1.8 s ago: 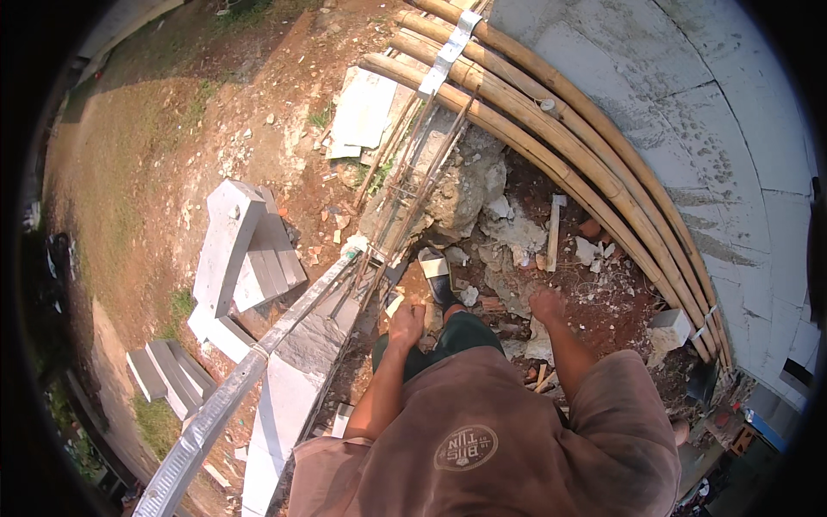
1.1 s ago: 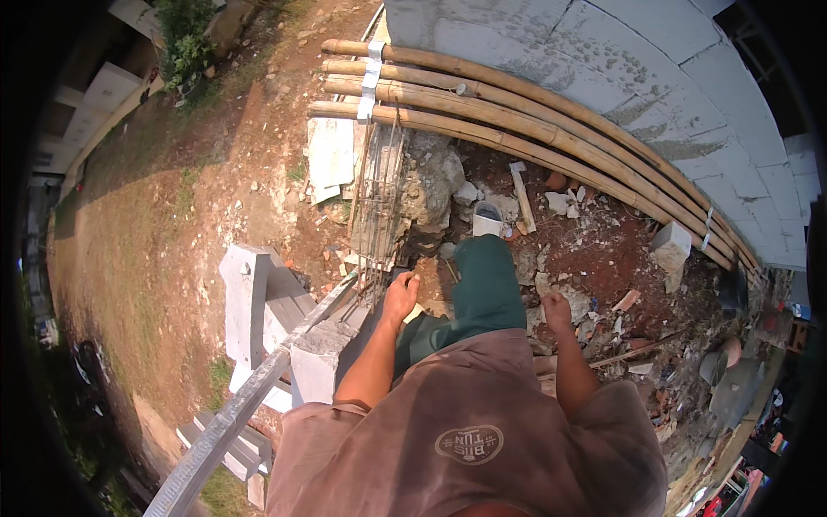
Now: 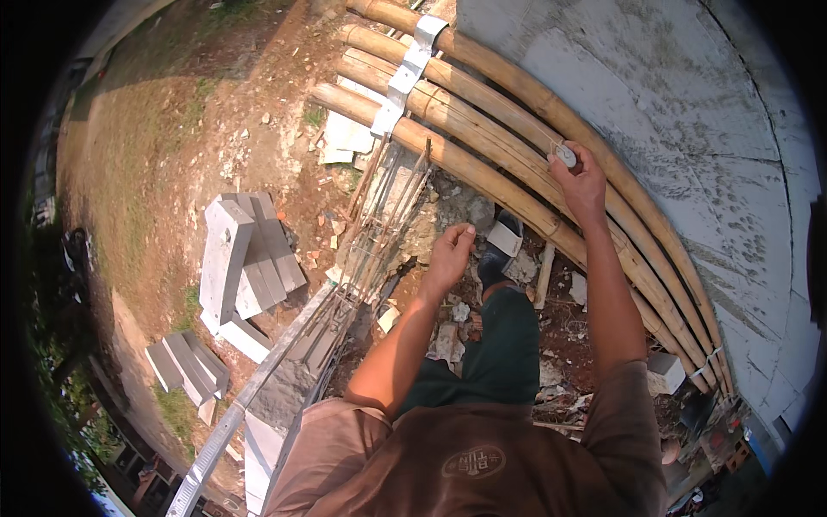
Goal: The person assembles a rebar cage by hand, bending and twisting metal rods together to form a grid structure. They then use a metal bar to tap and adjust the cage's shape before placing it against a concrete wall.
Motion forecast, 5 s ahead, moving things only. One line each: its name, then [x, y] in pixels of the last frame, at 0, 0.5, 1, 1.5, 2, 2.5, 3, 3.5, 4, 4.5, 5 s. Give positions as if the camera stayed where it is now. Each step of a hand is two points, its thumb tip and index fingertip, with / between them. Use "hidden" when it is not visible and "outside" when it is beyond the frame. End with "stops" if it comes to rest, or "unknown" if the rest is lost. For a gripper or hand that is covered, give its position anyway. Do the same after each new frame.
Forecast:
plumb bob with white string: [566, 156] [514, 334] [480, 269] [497, 220] [492, 213] [486, 206] [521, 170] [516, 177] [495, 189] [485, 189] [396, 212]
left hand: [473, 228]/[469, 228] [517, 312]/[526, 312] [475, 250]/[481, 253] [505, 192]/[496, 209] [498, 189]/[490, 203] [507, 198]/[501, 211] [541, 161]/[536, 177] [532, 173]/[527, 187] [508, 180]/[504, 196] [500, 181]/[490, 195] [406, 204]/[396, 197]
right hand: [553, 159]/[565, 143] [502, 339]/[517, 315] [602, 230]/[624, 215] [585, 164]/[611, 149] [579, 161]/[613, 153] [592, 176]/[618, 169] [642, 180]/[665, 160] [632, 181]/[656, 165] [574, 201]/[596, 189] [523, 202]/[561, 178] [521, 202]/[560, 178]

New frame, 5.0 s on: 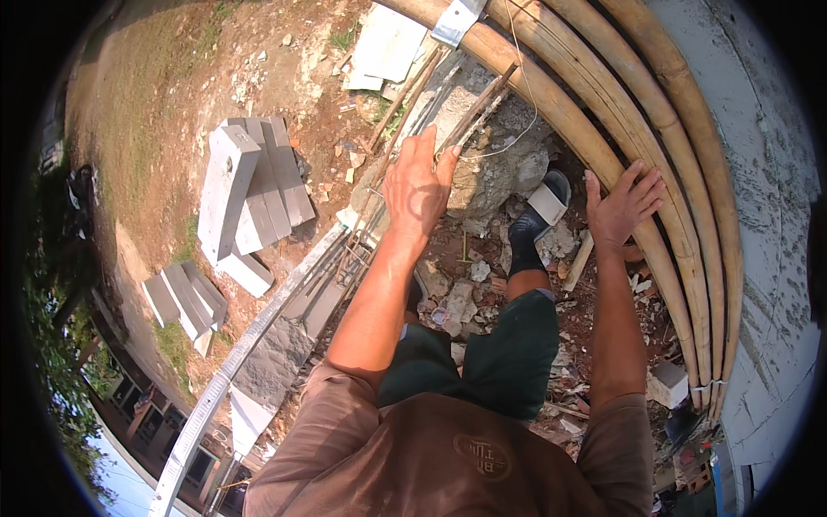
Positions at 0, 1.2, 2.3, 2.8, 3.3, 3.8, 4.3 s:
plumb bob with white string: [439, 158] [410, 292] [386, 301] [407, 350] [399, 359] [393, 320] [336, 357]
left hand: [454, 148]/[440, 138] [402, 283]/[412, 289] [383, 292]/[380, 291] [405, 353]/[410, 362] [402, 362]/[399, 363] [396, 323]/[395, 323] [337, 357]/[336, 358]
right hand: [589, 174]/[641, 160] [598, 169]/[651, 155] [600, 165]/[654, 150] [597, 163]/[646, 149] [602, 151]/[646, 143] [627, 135]/[668, 134] unknown

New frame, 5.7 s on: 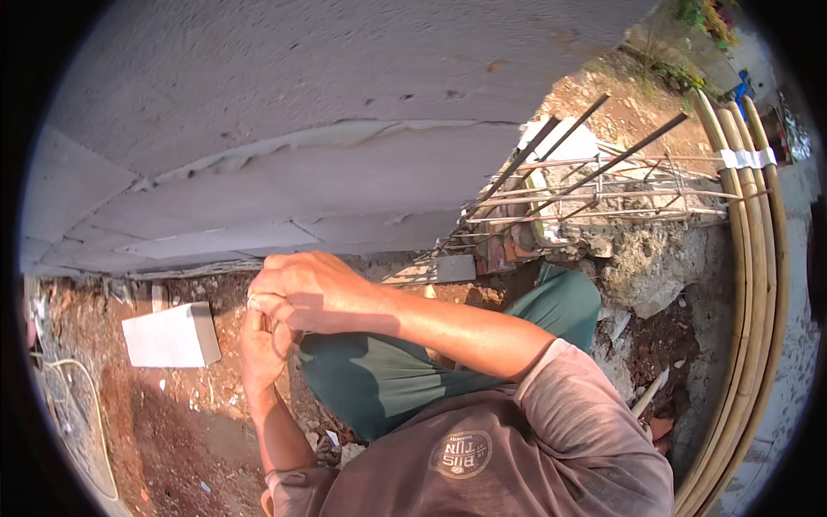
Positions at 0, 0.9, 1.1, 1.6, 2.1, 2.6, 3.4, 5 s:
plumb bob with white string: [253, 302] [802, 192] hidden hidden hidden hidden hidden hidden

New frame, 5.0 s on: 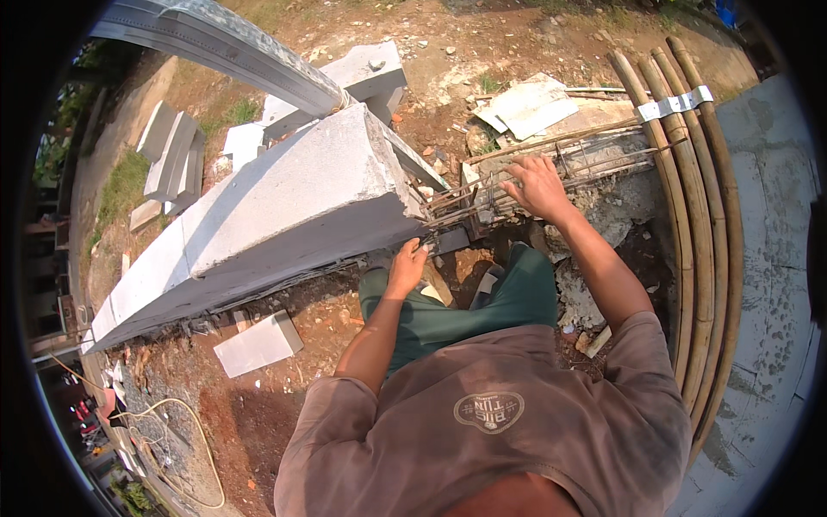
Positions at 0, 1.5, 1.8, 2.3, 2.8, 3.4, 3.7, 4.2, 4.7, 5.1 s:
rusty rebar cage: [556, 171] [517, 184] [515, 185] [515, 186] [518, 180] [516, 181] [527, 175] [538, 167] stops
left hand: [425, 251]/[416, 243] [440, 233]/[424, 218] [445, 233]/[424, 217] [443, 234]/[426, 218] [445, 208]/[455, 207] [442, 212]/[446, 204] [427, 193]/[434, 182] [420, 184]/[432, 174] stops
right hand: [505, 185]/[510, 169] [492, 199]/[499, 192] [490, 199]/[497, 191] [488, 199]/[493, 191] [488, 201]/[493, 192] [487, 203]/[491, 194] [482, 206]/[486, 195] [518, 196]/[528, 179] [650, 155]/[648, 150] [651, 136]/[646, 138]

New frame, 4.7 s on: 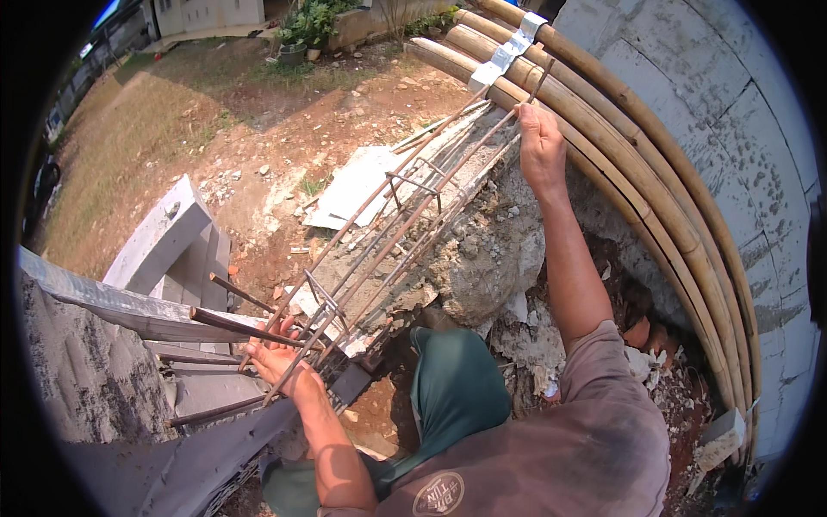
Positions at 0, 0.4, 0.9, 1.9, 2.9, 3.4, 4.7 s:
rusty rebar cage: [385, 233] [384, 235] [383, 232] [386, 244] [327, 294] [316, 319] [386, 239]
left hand: [243, 346]/[260, 324] [251, 345]/[267, 326] [258, 349]/[271, 327] [251, 345]/[265, 325] [262, 336]/[280, 314] [258, 334]/[280, 316] [239, 346]/[255, 328]
right hand: [524, 110]/[516, 111] [507, 97]/[502, 106] [527, 80]/[523, 90] [491, 190]/[488, 172] [502, 200]/[502, 193] [327, 391]/[319, 384] [501, 190]/[500, 180]

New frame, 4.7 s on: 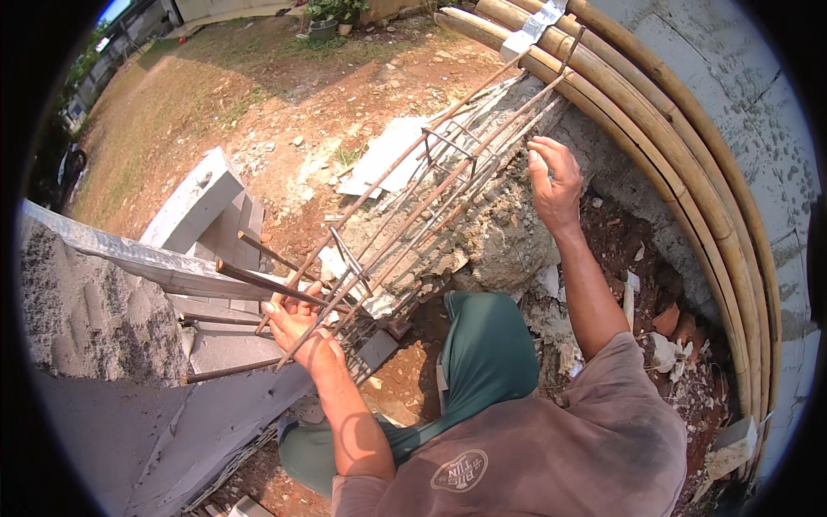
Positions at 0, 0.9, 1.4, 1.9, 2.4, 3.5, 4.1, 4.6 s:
rusty rebar cage: [413, 194] [419, 193] [414, 196] [411, 193] [437, 181] [439, 187] stops
left hand: [264, 305]/[282, 287] [280, 311]/[299, 302] [331, 321]/[332, 317] [352, 319]/[342, 318] [360, 353]/[341, 332] unknown
right hand: [533, 156]/[532, 147] [498, 169]/[503, 149] [506, 170]/[507, 150] [511, 170]/[507, 141] [516, 192]/[511, 160] outside outside outside

